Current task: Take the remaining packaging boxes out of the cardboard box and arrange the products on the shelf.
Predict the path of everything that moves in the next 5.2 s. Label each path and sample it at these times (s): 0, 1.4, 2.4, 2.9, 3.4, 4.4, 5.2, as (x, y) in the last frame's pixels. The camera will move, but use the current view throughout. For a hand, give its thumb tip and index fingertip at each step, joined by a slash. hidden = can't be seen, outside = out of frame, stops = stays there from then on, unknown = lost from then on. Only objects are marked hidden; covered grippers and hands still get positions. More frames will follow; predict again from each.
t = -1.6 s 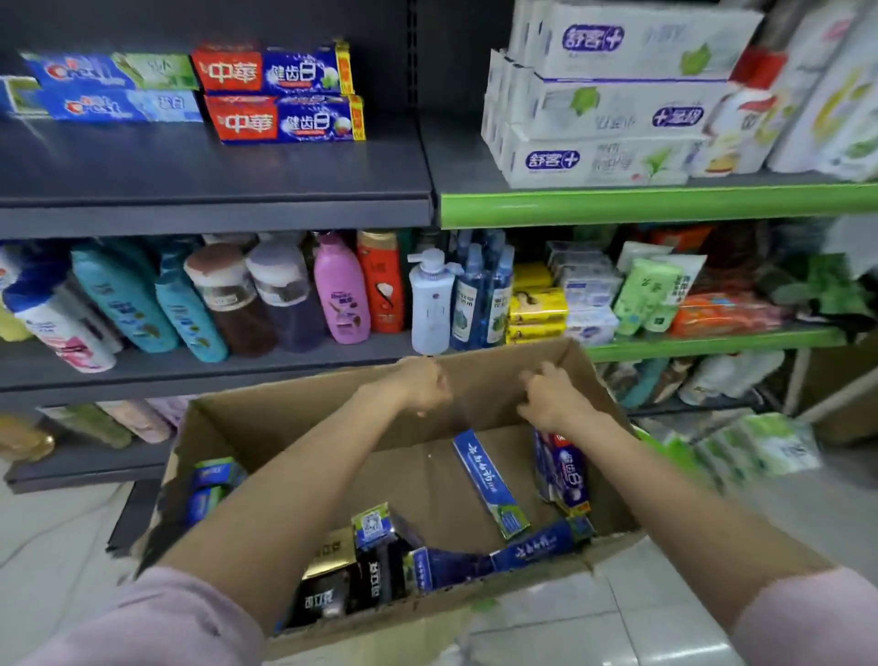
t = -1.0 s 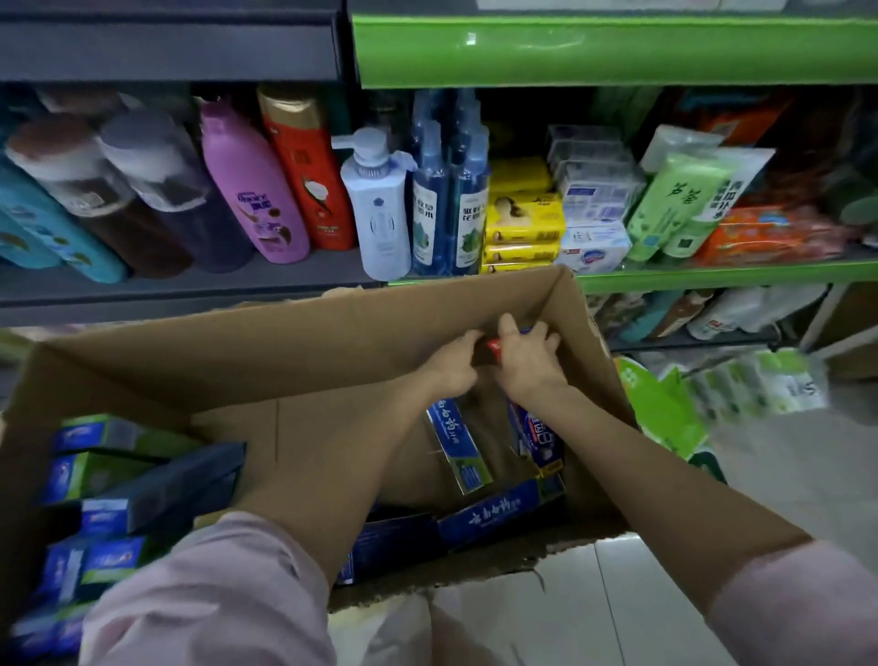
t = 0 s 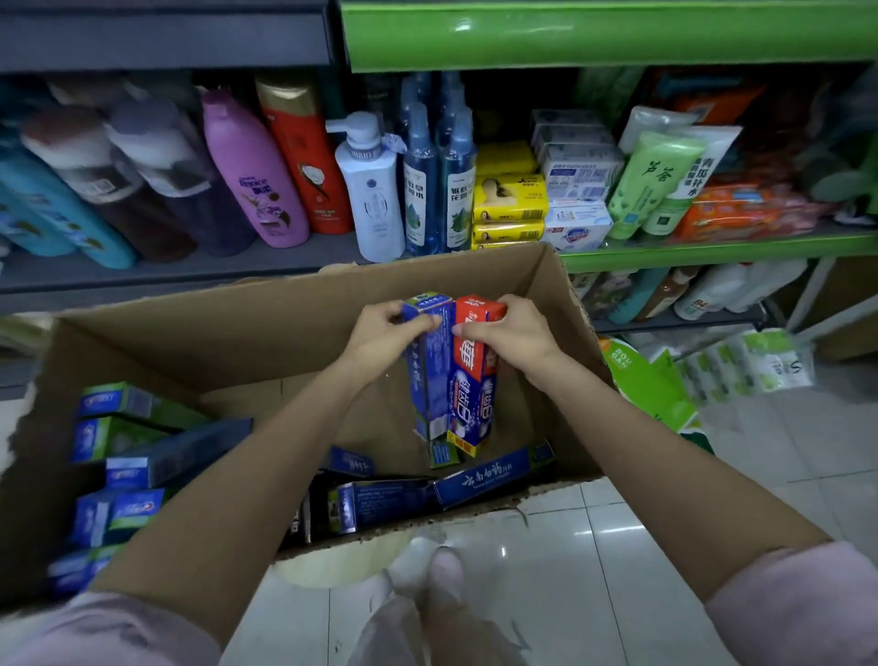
red and blue Zhonghua toothpaste box: (473, 373) outside outside stops
blue Yunnan Baiyao toothpaste box: (432, 371) outside outside outside outside outside outside
left hand: (437, 319)/(433, 317) outside outside outside outside outside (310, 373)/(306, 381)
right hand: (452, 325)/(481, 309) outside outside outside outside outside (389, 383)/(398, 397)

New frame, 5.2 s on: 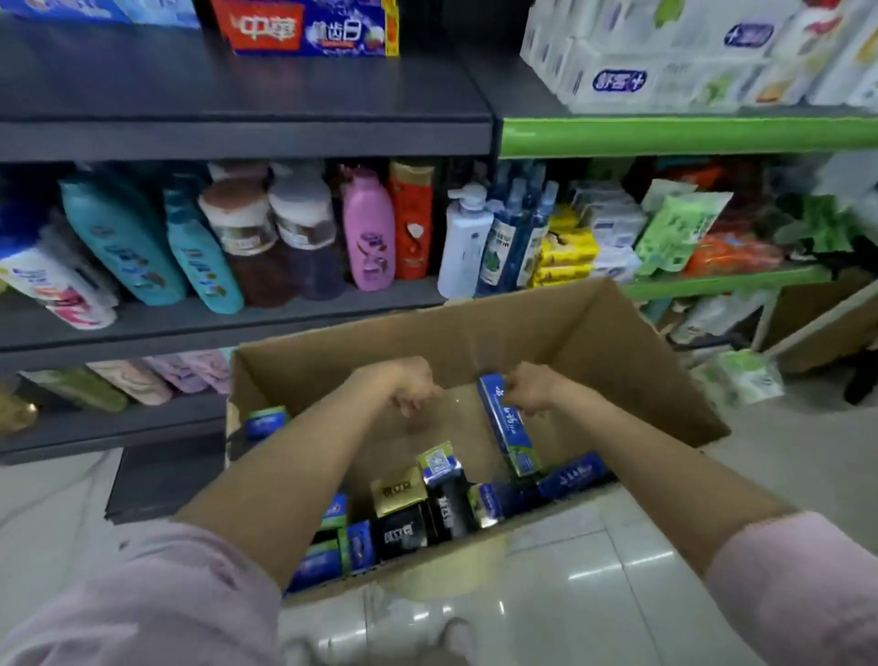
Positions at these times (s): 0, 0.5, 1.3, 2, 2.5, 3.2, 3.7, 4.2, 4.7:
blue Yunnan Baiyao toothpaste box: (509, 424) (507, 425) (482, 395) (148, 217) outside outside outside outside outside
blue Yunnan Baiyao toothpaste box: (442, 466) (442, 466) (446, 421) (107, 255) outside outside outside outside outside
left hand: (439, 392)/(430, 401) (433, 399)/(431, 405) (439, 387)/(432, 389) (62, 157)/(127, 193) outside outside outside outside outside
right hand: (503, 397)/(518, 406) (497, 428)/(504, 421) (453, 403)/(471, 376) (88, 215)/(157, 179) outside outside outside outside outside

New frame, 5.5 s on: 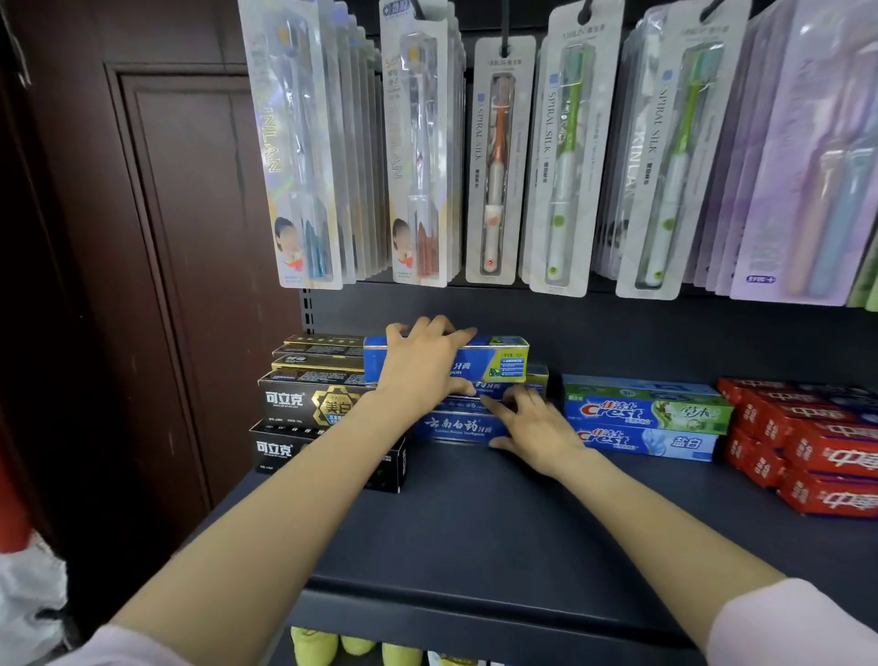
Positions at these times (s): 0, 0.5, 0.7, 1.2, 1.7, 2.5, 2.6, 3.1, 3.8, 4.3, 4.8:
blue Yunnan Baiyao toothpaste box: (469, 426) (489, 434) stops
blue Yunnan Baiyao toothpaste box: (446, 361) (500, 364) (511, 379) (489, 394) stops
left hand: (476, 376)/(473, 315) (512, 385)/(517, 316) (457, 361)/(490, 324) (466, 400)/(482, 370) (613, 506)/(613, 502) outside outside outside outside outside (521, 560)/(437, 536)
right hand: (493, 438)/(487, 389) (548, 369)/(547, 337) (569, 376)/(564, 343) (532, 397)/(522, 365) (666, 516)/(648, 516) unknown

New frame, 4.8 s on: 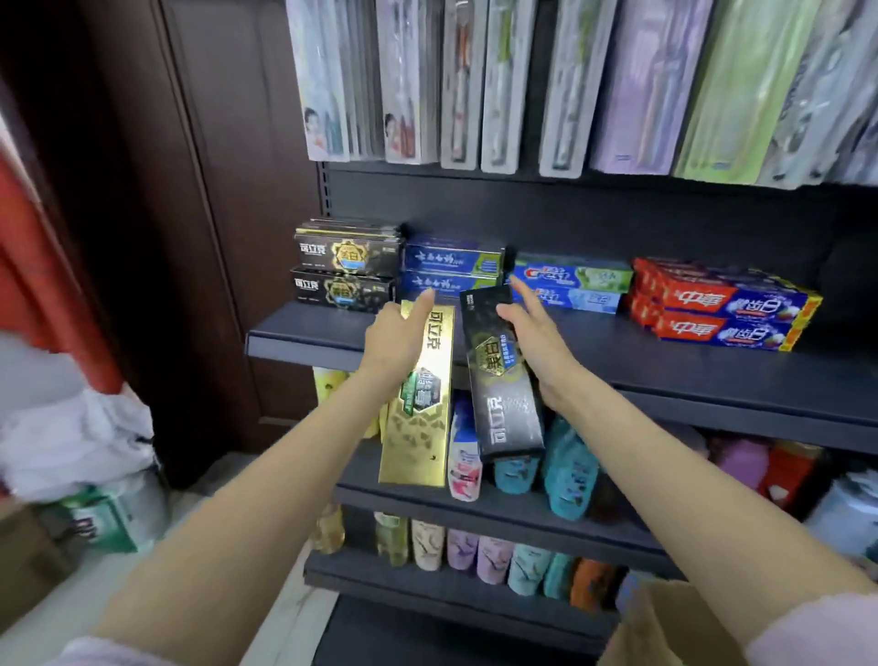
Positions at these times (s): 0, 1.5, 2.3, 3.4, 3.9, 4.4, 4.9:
gold toothpaste box: (418, 394) (332, 253) (338, 258) hidden hidden (328, 261) (328, 261)
black toothpaste box: (499, 372) (333, 296) stops
green Crest toothpaste box: hidden hidden hidden outside (663, 640) (755, 633) (761, 490)
green Crest toothpaste box: hidden hidden hidden outside outside outside (719, 497)
left hand: (429, 283)/(396, 296) (263, 195)/(272, 199) (319, 255)/(325, 238) (670, 638)/(644, 571) (668, 633)/(640, 562) outside/(696, 554) (709, 469)/(745, 471)
right hand: (499, 300)/(505, 275) (314, 234)/(319, 212) (350, 259)/(352, 232) outside/(654, 643) outside/(644, 609) (731, 598)/(730, 531) (716, 430)/(714, 438)

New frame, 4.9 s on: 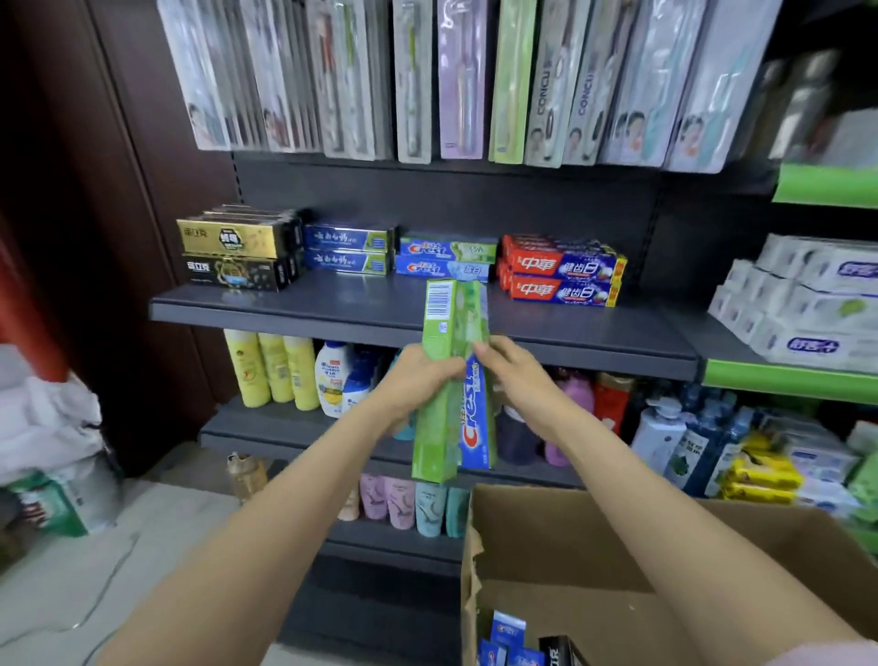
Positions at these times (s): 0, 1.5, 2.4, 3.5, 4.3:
green Crest toothpaste box: (475, 378) (426, 256) (438, 274) stops
green Crest toothpaste box: (438, 380) (381, 226) (412, 224) (440, 251) (440, 251)
left hand: (462, 373)/(474, 369) (393, 236)/(383, 213) (385, 248)/(385, 219) (415, 259)/(424, 254) (492, 552)/(477, 496)
right hand: (471, 346)/(466, 351) (441, 251)/(449, 238) (436, 214)/(434, 200) (445, 269)/(443, 266) (522, 566)/(520, 545)

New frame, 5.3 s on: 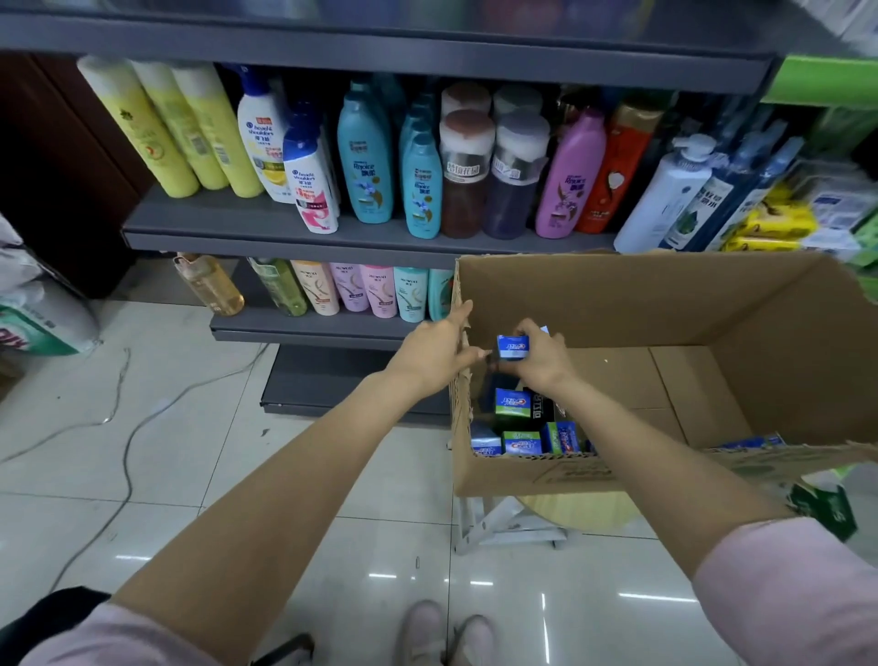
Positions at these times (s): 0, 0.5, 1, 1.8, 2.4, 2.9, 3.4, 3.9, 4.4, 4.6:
light blue Crest toothpaste box: (514, 346) (543, 250) (344, 42) outside outside outside outside outside outside outside
light blue Crest toothpaste box: (538, 338) (570, 244) (406, 70) outside outside outside outside outside outside outside
left hand: (482, 349)/(469, 294) (553, 286)/(531, 217) (419, 61)/(396, 23) outside outside outside outside outside outside outside
right hand: (489, 360)/(510, 343) (556, 195)/(578, 182) outside/(411, 6) outside outside outside outside outside outside outside

